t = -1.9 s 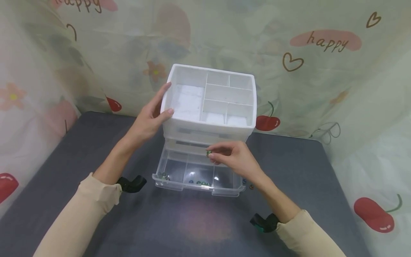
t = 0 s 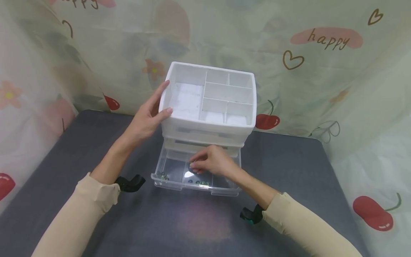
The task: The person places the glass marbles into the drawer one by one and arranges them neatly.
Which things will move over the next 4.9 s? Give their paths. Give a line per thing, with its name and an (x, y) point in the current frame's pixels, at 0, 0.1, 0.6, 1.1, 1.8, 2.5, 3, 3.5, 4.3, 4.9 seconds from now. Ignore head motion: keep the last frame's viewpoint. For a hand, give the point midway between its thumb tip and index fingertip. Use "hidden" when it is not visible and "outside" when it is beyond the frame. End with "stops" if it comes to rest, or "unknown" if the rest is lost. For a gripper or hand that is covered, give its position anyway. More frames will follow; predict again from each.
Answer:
green glass marble: (191, 166) (191, 165) (182, 181) stops
right hand: (191, 164) (191, 164) (191, 164) (195, 159) (215, 154) (235, 157) (244, 160) (249, 164) (251, 176) (250, 182)

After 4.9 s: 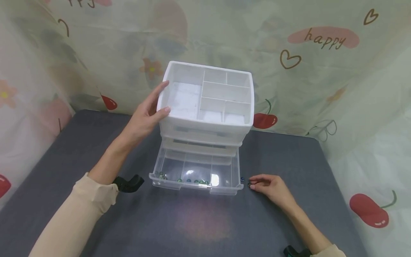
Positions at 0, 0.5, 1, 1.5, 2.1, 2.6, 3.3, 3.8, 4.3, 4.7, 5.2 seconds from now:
red glass marble: (250, 185) (249, 184) (249, 183) (249, 180) (250, 169) (244, 162) (230, 156) (212, 155) (200, 155) (194, 156) (189, 158)
right hand: (248, 181) (246, 181) (247, 180) (247, 177) (248, 167) (242, 163) (230, 158) (212, 157) (201, 157) (194, 157) (189, 158)

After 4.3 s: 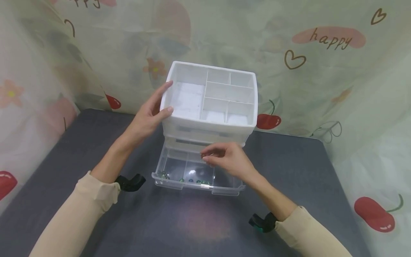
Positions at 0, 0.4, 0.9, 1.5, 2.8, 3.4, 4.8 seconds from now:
red glass marble: (203, 156) (197, 156) (191, 158) (186, 165) (188, 180) stops
right hand: (203, 157) (197, 157) (191, 158) (187, 164) (191, 161) (212, 155) (248, 161)

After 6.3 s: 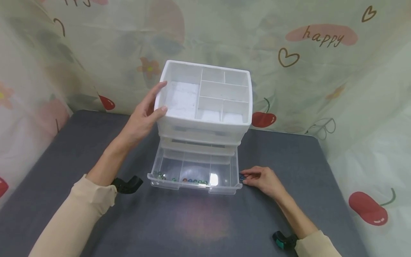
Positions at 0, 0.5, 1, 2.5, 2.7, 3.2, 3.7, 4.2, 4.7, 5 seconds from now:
blue glass marble: (242, 178) (242, 178) (243, 176) (243, 157) (241, 155) (229, 153) (215, 153) (200, 154) (191, 157) (189, 161)
right hand: (241, 175) (239, 175) (241, 174) (242, 157) (239, 156) (228, 154) (214, 154) (199, 156) (191, 158) (189, 161)

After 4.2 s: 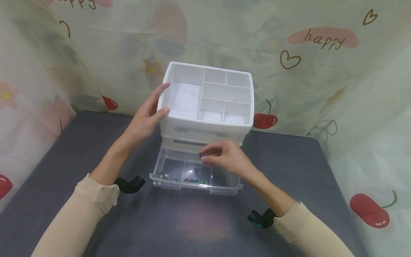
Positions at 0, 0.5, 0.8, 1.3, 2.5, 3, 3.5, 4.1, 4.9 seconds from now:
blue glass marble: (202, 155) (193, 157) (191, 160) (191, 165) (203, 179) stops
left hand: (171, 97) (171, 97) (171, 97) (171, 97) (170, 97) (167, 103) (162, 117) (151, 137) (142, 161)
right hand: (201, 157) (193, 158) (191, 162) (191, 164) (201, 156) (226, 151) (246, 153) (259, 162) (259, 172)

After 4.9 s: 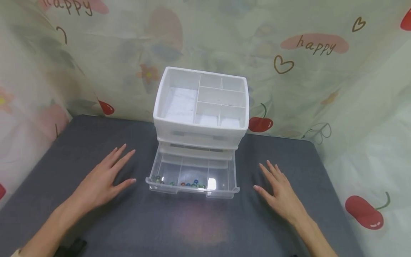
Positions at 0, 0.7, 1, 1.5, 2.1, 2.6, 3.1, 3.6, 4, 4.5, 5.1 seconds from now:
clear plastic drawer: (193, 176) (193, 176) (193, 176) (194, 176) (194, 176) (195, 172) (195, 168) (196, 165) (196, 163) (197, 160) (197, 158)
left hand: (138, 165) (148, 179) (151, 181) (152, 180) (152, 175) (152, 168) (153, 164) (156, 162) (157, 157) (158, 154) (159, 150)
right hand: (255, 174) (240, 187) (236, 189) (232, 190) (223, 191) (214, 185) (214, 180) (215, 175) (210, 173) (207, 170) (206, 166)

